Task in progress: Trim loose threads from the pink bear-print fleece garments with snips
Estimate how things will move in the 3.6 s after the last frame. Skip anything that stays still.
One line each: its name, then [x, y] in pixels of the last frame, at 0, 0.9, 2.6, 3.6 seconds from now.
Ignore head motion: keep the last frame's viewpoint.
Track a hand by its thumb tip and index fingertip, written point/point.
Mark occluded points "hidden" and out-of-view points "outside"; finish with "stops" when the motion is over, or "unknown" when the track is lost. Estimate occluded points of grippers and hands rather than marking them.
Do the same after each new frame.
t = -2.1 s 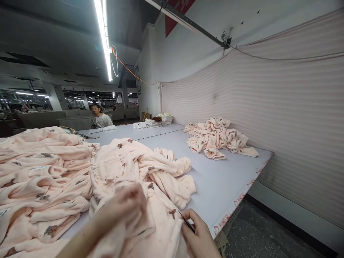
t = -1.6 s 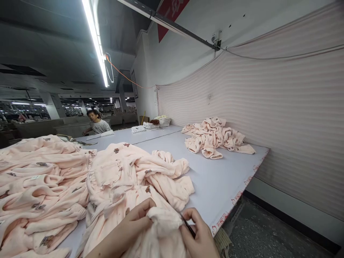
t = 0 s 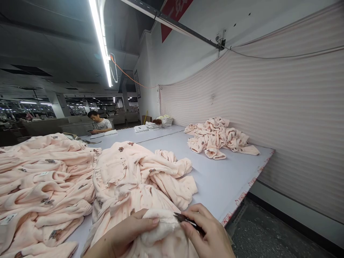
black thread snips: [188, 222] [193, 220] [196, 252] [177, 220]
pink bear-print fleece garment: [161, 231] [165, 232] [131, 235] [134, 229]
left hand: [160, 223]/[169, 219] [162, 228]/[168, 225] [97, 174]/[101, 186] [111, 227]/[123, 222]
right hand: [184, 224]/[178, 217] [182, 223]/[179, 210] [184, 251]/[190, 253] [165, 221]/[168, 219]

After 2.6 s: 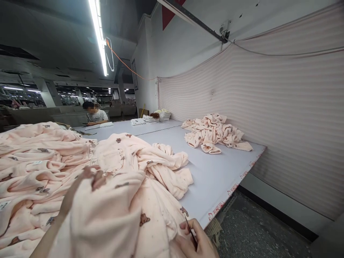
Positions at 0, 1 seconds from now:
black thread snips: [191, 233] [175, 206]
left hand: [96, 162]/[101, 173] [111, 212]/[123, 208]
right hand: [180, 232]/[186, 234] [164, 206]/[166, 205]

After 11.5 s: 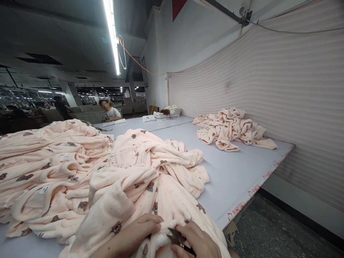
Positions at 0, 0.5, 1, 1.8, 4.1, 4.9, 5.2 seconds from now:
black thread snips: hidden [188, 245] [200, 225] [182, 189] [187, 200] [188, 211] [190, 208]
pink bear-print fleece garment: [164, 219] [166, 226] [163, 226] [167, 193] [168, 195] [170, 196] [171, 195]
left hand: [158, 228]/[164, 226] [153, 239]/[154, 249] [139, 208]/[136, 210] [155, 204]/[162, 198] [167, 211]/[165, 201] [167, 191]/[165, 186] [166, 190]/[166, 185]

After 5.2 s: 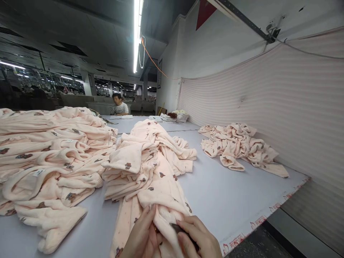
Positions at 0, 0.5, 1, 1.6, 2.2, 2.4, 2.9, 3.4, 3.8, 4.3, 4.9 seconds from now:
black thread snips: [183, 234] [205, 204] [196, 226] [190, 206] [190, 220] [189, 227] [192, 214] [184, 212] [191, 210] [191, 231] [183, 226]
pink bear-print fleece garment: [164, 211] [171, 210] [175, 215] [173, 215] [172, 213] [172, 214] [174, 215] [173, 213] [174, 215] [173, 205] [174, 202]
left hand: [160, 204]/[161, 197] [166, 224]/[168, 219] [172, 191]/[171, 191] [181, 242]/[177, 225] [161, 222]/[167, 214] [162, 224]/[168, 221] [170, 221]/[175, 216] [171, 217]/[178, 205] [171, 216]/[172, 194] [161, 202]/[154, 183] [166, 207]/[162, 188]
right hand: [183, 234]/[175, 225] [205, 205]/[200, 201] [185, 225]/[184, 228] [182, 204]/[180, 214] [182, 217]/[182, 219] [185, 231]/[179, 222] [197, 220]/[188, 210] [183, 215]/[177, 208] [187, 208]/[182, 204] [184, 233]/[181, 220] [180, 226]/[178, 216]

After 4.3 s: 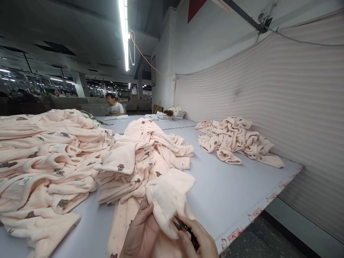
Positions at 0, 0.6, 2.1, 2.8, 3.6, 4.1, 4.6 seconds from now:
black thread snips: [185, 230] [178, 225] [198, 230] [186, 223] [179, 225] [192, 228] outside
pink bear-print fleece garment: [168, 204] [168, 201] [172, 224] [169, 217] [169, 222] [173, 228] [175, 231]
left hand: [154, 202]/[148, 183] [160, 207]/[156, 188] [162, 223]/[160, 228] [161, 232]/[160, 219] [164, 214]/[173, 211] [159, 210]/[168, 203] [162, 206]/[172, 203]
right hand: [178, 233]/[175, 219] [174, 226]/[173, 215] [186, 224]/[185, 231] [189, 228]/[179, 221] [178, 227]/[173, 216] [185, 228]/[180, 223] outside

